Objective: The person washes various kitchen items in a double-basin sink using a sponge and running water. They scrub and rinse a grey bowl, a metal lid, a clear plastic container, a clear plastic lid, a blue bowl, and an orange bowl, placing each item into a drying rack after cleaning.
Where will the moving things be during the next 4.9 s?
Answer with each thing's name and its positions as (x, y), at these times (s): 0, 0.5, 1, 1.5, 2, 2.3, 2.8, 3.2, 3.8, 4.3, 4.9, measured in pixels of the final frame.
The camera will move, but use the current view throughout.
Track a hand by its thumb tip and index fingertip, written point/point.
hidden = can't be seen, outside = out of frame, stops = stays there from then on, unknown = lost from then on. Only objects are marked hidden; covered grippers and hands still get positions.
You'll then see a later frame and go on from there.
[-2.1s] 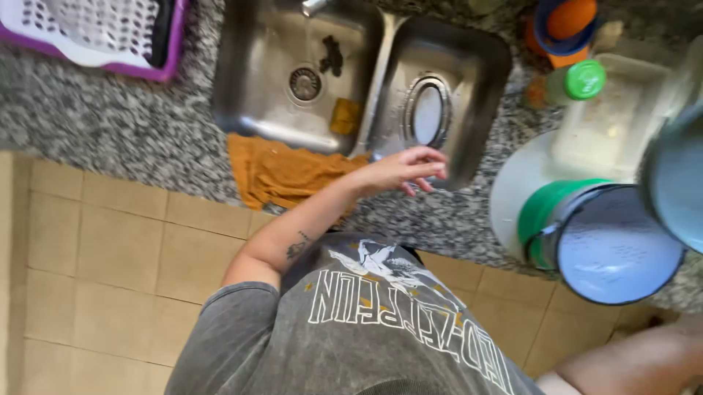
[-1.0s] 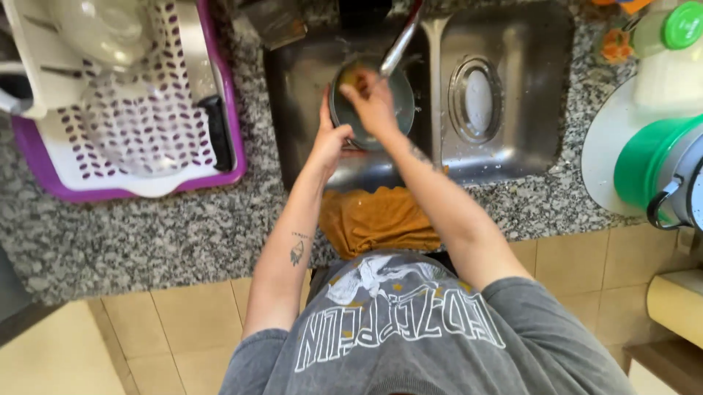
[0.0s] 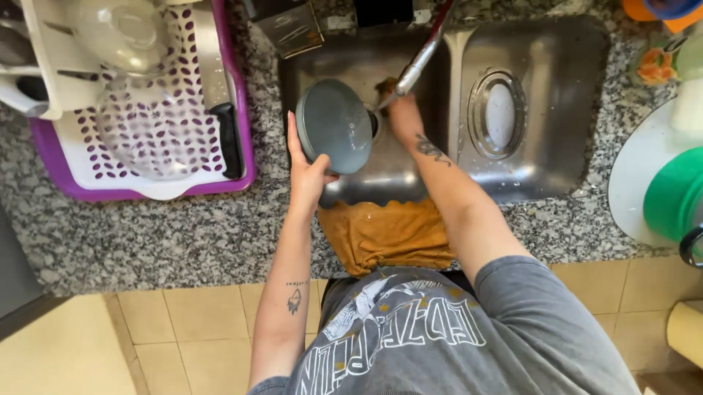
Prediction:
grey ceramic bowl: (334, 126) (374, 134) (362, 123) (354, 122) (353, 121) (358, 111) (375, 133) (385, 126) (364, 115) (378, 116) (389, 108)
yellow sponge: (388, 88) (355, 102) (353, 142) (356, 148) (377, 118) (347, 141) (350, 130) (352, 120) hidden hidden hidden
dark scouring pad: (383, 86) (372, 118) (359, 157) (350, 149) (342, 141) (337, 136) hidden hidden hidden hidden hidden
left hand: (326, 161)/(289, 112) (362, 162)/(325, 116) (350, 160)/(311, 110) (337, 156)/(301, 103) (335, 149)/(309, 90) (332, 100)/(310, 86) (323, 104)/(345, 109) (333, 105)/(354, 115) (403, 148)/(389, 150) (410, 138)/(417, 102) (376, 162)/(378, 169)
right hand: (398, 106)/(386, 93) (345, 121)/(349, 114) (350, 151)/(350, 139) (357, 154)/(352, 152) (379, 125)/(376, 112) (336, 164)/(340, 129) (408, 106)/(405, 118) (345, 139)/(350, 120) (408, 87)/(406, 80) (422, 126)/(425, 83) (423, 117)/(432, 77)

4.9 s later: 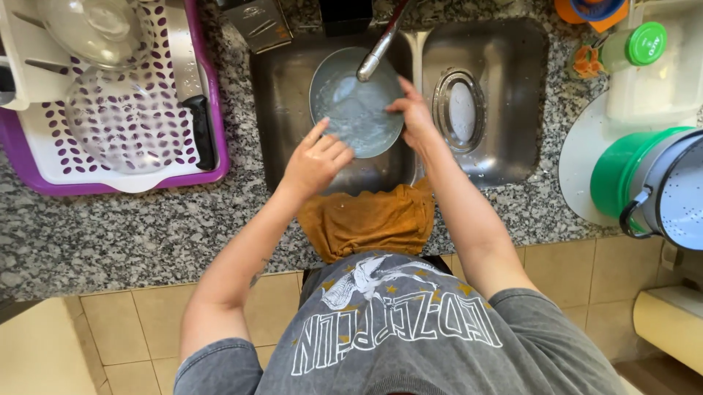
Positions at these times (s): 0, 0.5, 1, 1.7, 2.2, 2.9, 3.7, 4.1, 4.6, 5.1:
grey ceramic bowl: (357, 102) (356, 99) (369, 96) (341, 132) (128, 126) (108, 120) (121, 120) stops
oval metal lid: (459, 111) (459, 111) (459, 111) (459, 111) (459, 111) (459, 111) (459, 111) (445, 118) (371, 133) (294, 125)
left hand: (344, 148)/(346, 155) (312, 119)/(325, 117) (313, 115)/(319, 109) (252, 145)/(251, 127) (57, 167)/(21, 150) (63, 160)/(19, 148) (353, 179)/(359, 174) (383, 176)/(386, 168) (336, 146)/(334, 132) (297, 169)/(265, 126)
right hand: (388, 110)/(396, 75) (401, 77)/(394, 72) (423, 83)/(417, 78) (343, 132)/(328, 133) (90, 112)/(133, 100) (137, 121)/(153, 99) (456, 128)/(493, 113) (450, 122)/(473, 115) (400, 146)/(389, 142) (362, 121)/(363, 114)

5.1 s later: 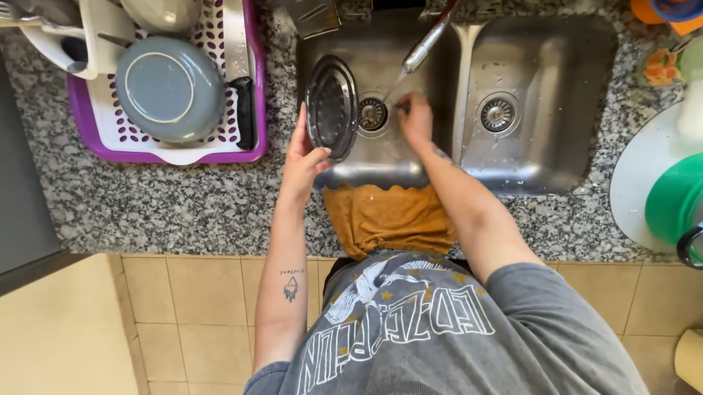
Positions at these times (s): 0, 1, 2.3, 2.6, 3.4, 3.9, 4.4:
oval metal lid: (332, 108) (363, 89) (413, 94) (416, 94) (419, 78) (382, 102) (408, 81)
orange cloth: (389, 219) (389, 219) (380, 217) (265, 222) (368, 221) stops
left hand: (330, 152)/(303, 106) (349, 142)/(333, 91) (397, 267)/(415, 254) (259, 266)/(279, 243) (353, 177)/(340, 154) (338, 133)/(333, 114) (367, 116)/(367, 99)
right hand: (399, 110)/(401, 103) (350, 117)/(348, 113) (438, 100)/(434, 99) (432, 115)/(435, 106) (458, 102)/(467, 92) (445, 116)/(431, 111) (459, 77)/(462, 71)

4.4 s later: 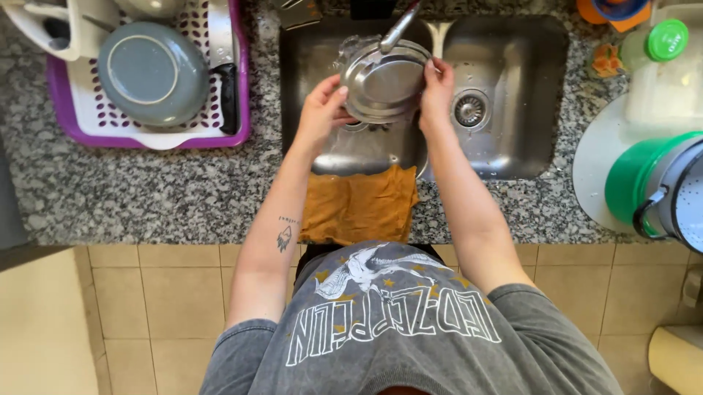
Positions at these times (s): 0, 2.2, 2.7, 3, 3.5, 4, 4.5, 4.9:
oval metal lid: (387, 80) outside outside outside outside hidden hidden hidden
clear plastic container: (667, 86) hidden hidden hidden hidden hidden (656, 111) (654, 92)
right hand: (430, 63)/(433, 59) outside unknown

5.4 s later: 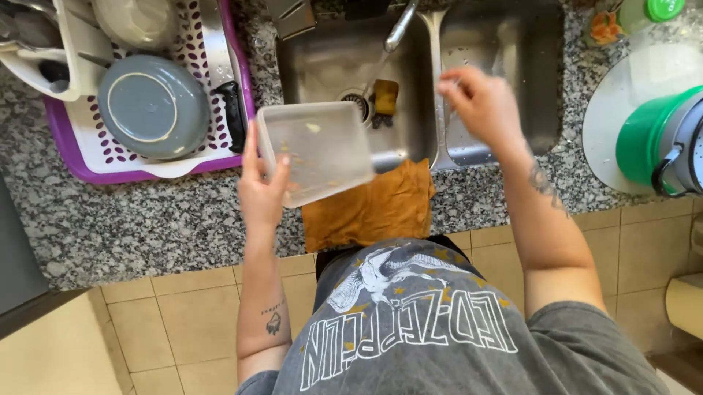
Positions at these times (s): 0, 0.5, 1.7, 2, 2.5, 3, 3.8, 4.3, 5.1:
yellow sponge: (386, 97) (385, 94) outside (423, 42) (349, 83) (358, 51) (368, 69) (352, 84) (364, 93)
dark scouring pad: (381, 121) hidden outside (432, 32) (343, 99) (351, 92) (364, 81) (354, 95) hidden
clear plastic container: (316, 151) (337, 123) (363, 119) (350, 127) (371, 77) (373, 72) (359, 77) (355, 92) (352, 81)
left hand: (288, 159)/(251, 123) (315, 137)/(289, 107) outside (331, 129)/(293, 114) (351, 113)/(326, 92) (353, 121)/(332, 89) (341, 130)/(318, 91) (338, 137)/(314, 98) (354, 123)/(317, 97)
right hand: (438, 91)/(437, 81) (380, 117)/(375, 100) outside (428, 27)/(439, 19) (347, 106)/(339, 91) (356, 65)/(359, 42) (370, 86)/(364, 70) (373, 94)/(353, 95) (356, 94)/(362, 89)

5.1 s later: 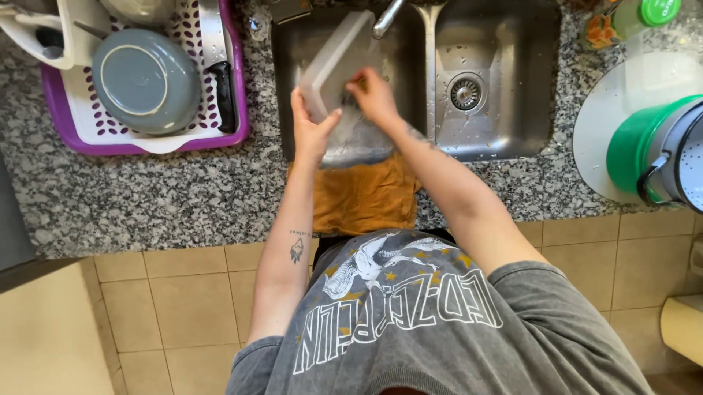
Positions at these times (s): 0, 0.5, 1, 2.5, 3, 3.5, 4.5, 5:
yellow sponge: (358, 86) (362, 84) (365, 82) hidden hidden hidden (424, 33) hidden
clear plastic container: (338, 68) (362, 79) (358, 86) (351, 70) (351, 52) (358, 82) (320, 73) (307, 80)
left hand: (340, 111)/(305, 83) (303, 87)/(326, 91) (337, 98)/(341, 101) (315, 75)/(334, 83) (323, 64)/(339, 79) (323, 76)/(311, 101) (322, 121)/(293, 76) (311, 126)/(281, 91)
right hand: (348, 86)/(355, 81) (407, 45)/(381, 46) (362, 88)/(361, 76) (345, 104)/(337, 82) (337, 83)/(327, 70) (350, 19)/(378, 36) (412, 35)/(422, 22) unknown

